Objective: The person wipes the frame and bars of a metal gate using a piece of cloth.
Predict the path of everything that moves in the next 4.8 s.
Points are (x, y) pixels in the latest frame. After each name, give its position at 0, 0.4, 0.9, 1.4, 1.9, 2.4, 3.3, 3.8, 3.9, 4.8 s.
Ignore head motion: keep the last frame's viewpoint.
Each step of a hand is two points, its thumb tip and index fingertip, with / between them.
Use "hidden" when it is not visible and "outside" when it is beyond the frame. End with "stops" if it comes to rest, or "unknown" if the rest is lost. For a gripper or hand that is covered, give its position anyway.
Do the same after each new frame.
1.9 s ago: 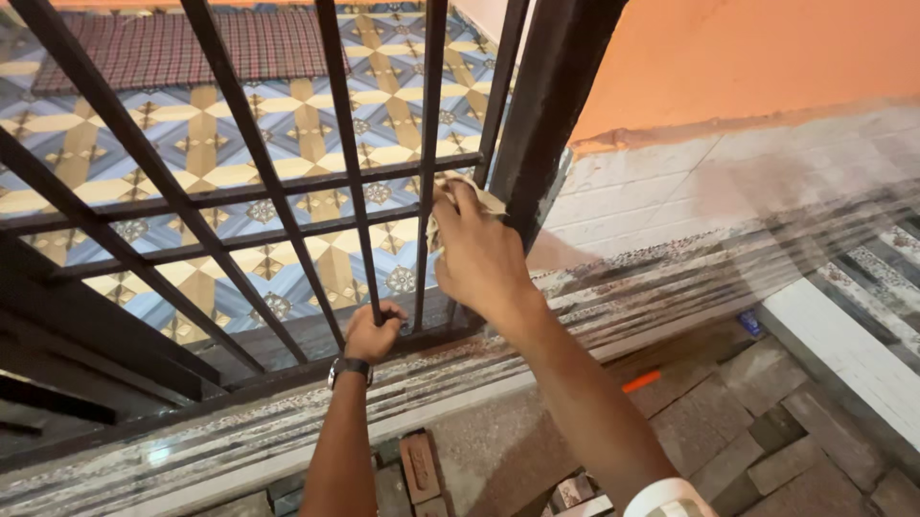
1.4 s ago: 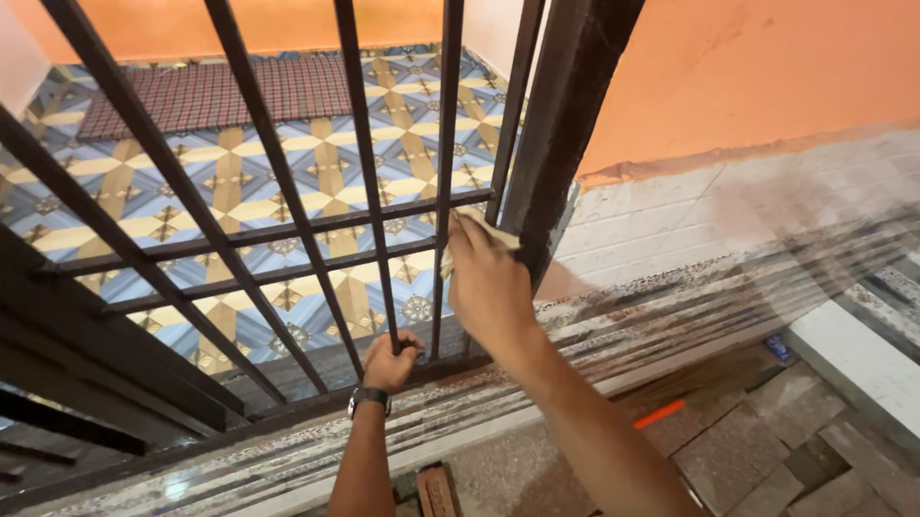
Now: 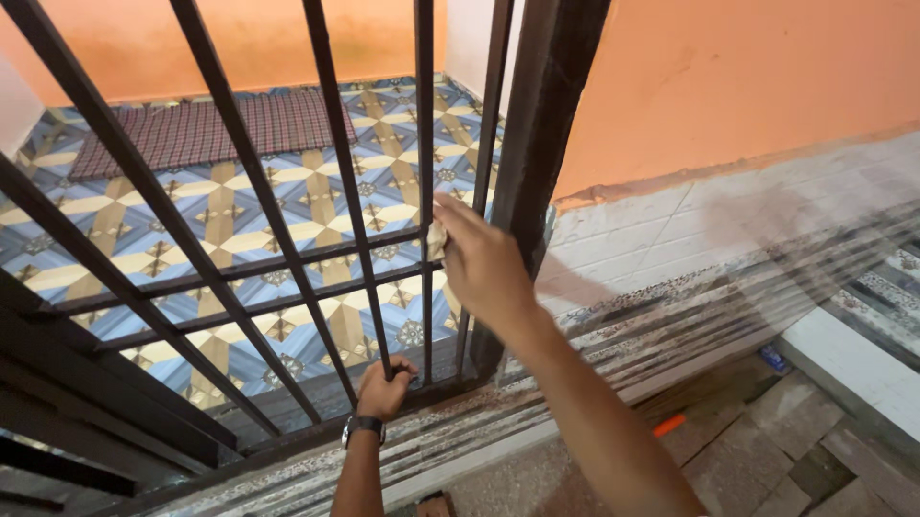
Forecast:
small beige cloth: (438, 237) (484, 242) (483, 342) (439, 365) (537, 167) (522, 139) (501, 241) (503, 254) (497, 249) (482, 252)
left hand: (403, 376)/(411, 372) (404, 373)/(412, 369) (404, 384)/(367, 367) (446, 369)/(430, 368) (527, 181)/(537, 152) (545, 183)/(507, 123) (516, 285)/(509, 238) (585, 281)/(517, 257) (584, 279)/(550, 273) (529, 264)/(535, 247)
right hand: (454, 236)/(431, 202) (501, 243)/(483, 229) (485, 350)/(475, 323) (487, 382)/(502, 338) (453, 308)/(448, 294) (446, 314)/(439, 302) (453, 312)/(444, 300) (458, 313)/(447, 303) (460, 314)/(448, 304) (471, 308)/(459, 303)

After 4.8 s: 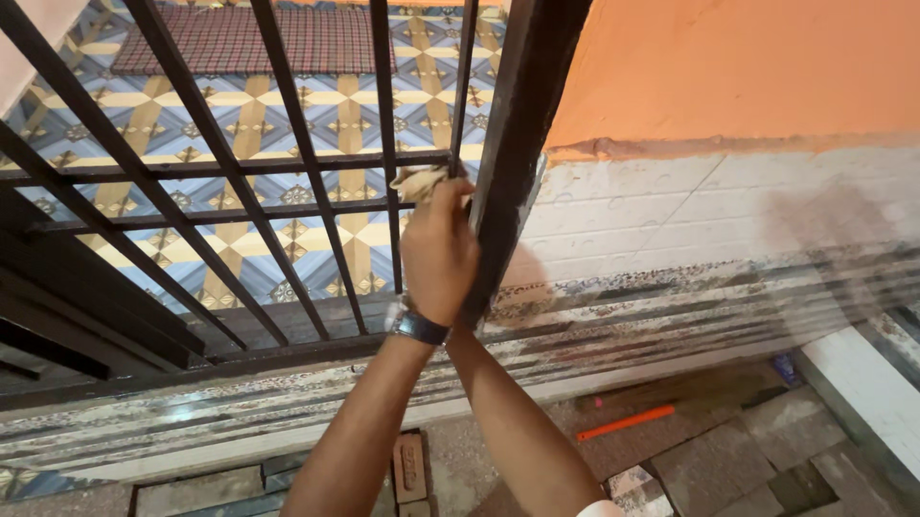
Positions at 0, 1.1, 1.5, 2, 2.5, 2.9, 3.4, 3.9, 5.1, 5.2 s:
small beige cloth: (421, 184) (428, 242) (436, 237) (429, 270) (427, 301) (425, 309) (426, 324) (411, 365) (433, 340) (432, 337)
left hand: (468, 206)/(475, 188) (498, 288)/(456, 236) (488, 295)/(423, 220) (490, 315)/(435, 251) (487, 337)/(433, 283) (483, 334)/(434, 289) (468, 356)/(429, 312) (446, 403)/(407, 355) (444, 381)/(425, 338) (447, 371)/(425, 331)
right hand: (441, 256)/(429, 247) (485, 243)/(486, 207) (493, 252)/(493, 216) stops

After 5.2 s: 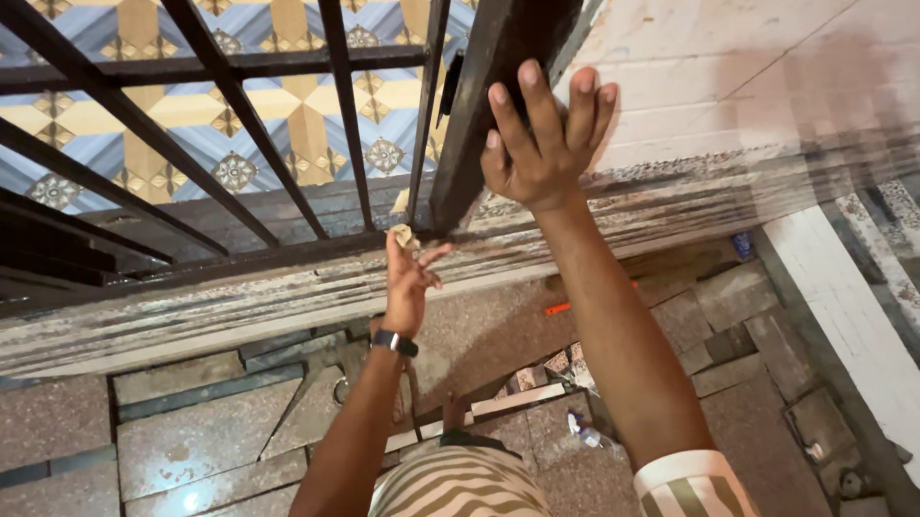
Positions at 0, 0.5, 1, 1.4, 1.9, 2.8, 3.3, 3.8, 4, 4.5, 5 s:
small beige cloth: (404, 234) (402, 244) (457, 287) (420, 317) (430, 302) (431, 273) (414, 273) (374, 312) (388, 318) (413, 314) (410, 320)
left hand: (421, 274)/(395, 226) (430, 271)/(404, 215) (440, 300)/(445, 264) (416, 324)/(404, 265) (289, 267)/(271, 234) (364, 269)/(347, 248) (364, 271)/(376, 263) (377, 278)/(391, 260) (381, 288)/(400, 270) (396, 309)/(393, 260) (401, 299)/(406, 305)
right hand: (497, 133)/(494, 86) (500, 131)/(498, 86) (499, 124)/(510, 75) (446, 307)/(416, 303) (443, 290)/(434, 284) (431, 299)/(428, 240) (455, 271)/(455, 267) (413, 315)/(410, 304) (411, 327)/(407, 290) (419, 307)/(414, 303) (438, 283)/(425, 289)

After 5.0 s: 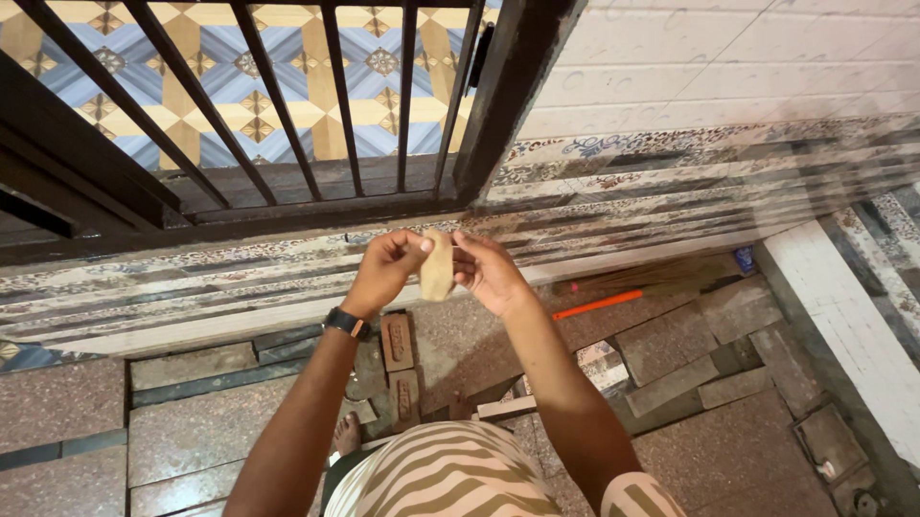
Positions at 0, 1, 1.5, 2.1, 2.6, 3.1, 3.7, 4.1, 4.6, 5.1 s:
small beige cloth: (436, 266) (429, 275) (468, 226) (426, 189) (430, 188) (435, 186) (433, 176) (436, 168) (434, 155) (435, 133)
left hand: (429, 243)/(433, 251) (417, 263)/(408, 241) (358, 205)/(337, 173) (362, 144)/(374, 145) (364, 148)/(379, 151) (364, 151)/(376, 154) (355, 150)/(364, 153) stops
right hand: (461, 234)/(448, 241) (430, 290)/(429, 264) (465, 226)/(469, 217) (440, 209)/(437, 162) (443, 202)/(437, 158) (434, 190)/(440, 173) (435, 179)/(437, 159) (441, 175)/(440, 158) (443, 152)/(439, 136) (444, 138)/(446, 117)

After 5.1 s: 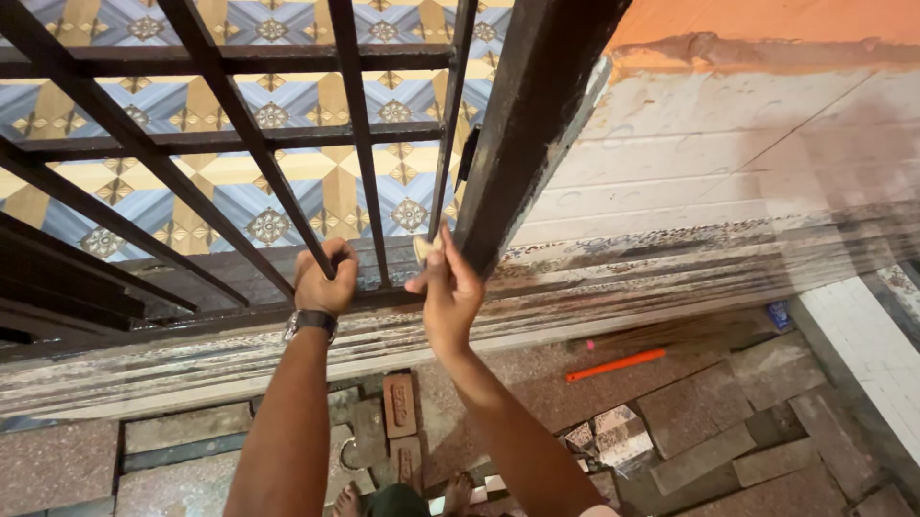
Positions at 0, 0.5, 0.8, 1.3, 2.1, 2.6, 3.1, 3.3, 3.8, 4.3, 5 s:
small beige cloth: (427, 248) (433, 248) (432, 302) (429, 284) (447, 271) (443, 260) (441, 266) (440, 269) (454, 233) (484, 158) (488, 128)
left hand: (349, 260)/(353, 260) (350, 265)/(356, 268) (350, 264)/(358, 267) (350, 265)/(358, 268) (351, 266)/(360, 269) (354, 267)/(361, 270) (356, 270)/(363, 272) (356, 269)/(365, 269) stops
right hand: (436, 256)/(440, 229) (441, 251)/(441, 225) (439, 292)/(435, 277) (441, 252)/(433, 240) (442, 275)/(452, 253) (446, 256)/(444, 234) (448, 236)/(451, 208) (443, 264)/(444, 242) (451, 235)/(455, 210) (481, 165)/(486, 127) (481, 139)/(496, 103)

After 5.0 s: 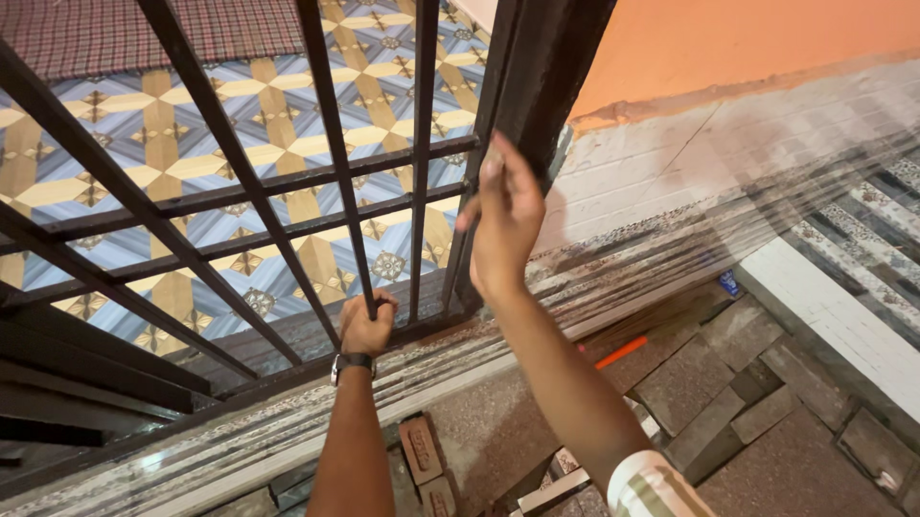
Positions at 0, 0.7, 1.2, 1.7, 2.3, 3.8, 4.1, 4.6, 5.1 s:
small beige cloth: (493, 158) (496, 130) (495, 119) (468, 214) (460, 252) (458, 321) (468, 320) (461, 337) (445, 350)
left hand: (388, 306)/(394, 304) (388, 307)/(394, 304) (388, 309)/(396, 306) (386, 308)/(394, 307) (388, 308)/(396, 305) (468, 326)/(466, 326) (472, 325)/(471, 324) (465, 339)/(466, 335) (451, 354)/(446, 348)
right hand: (490, 166)/(489, 140) (480, 166)/(492, 135) (482, 142)/(488, 119) (471, 219)/(467, 200) (463, 265)/(453, 249) (526, 417)/(514, 404) (529, 419)/(519, 404) (539, 415)/(529, 401) (533, 410)/(521, 400)

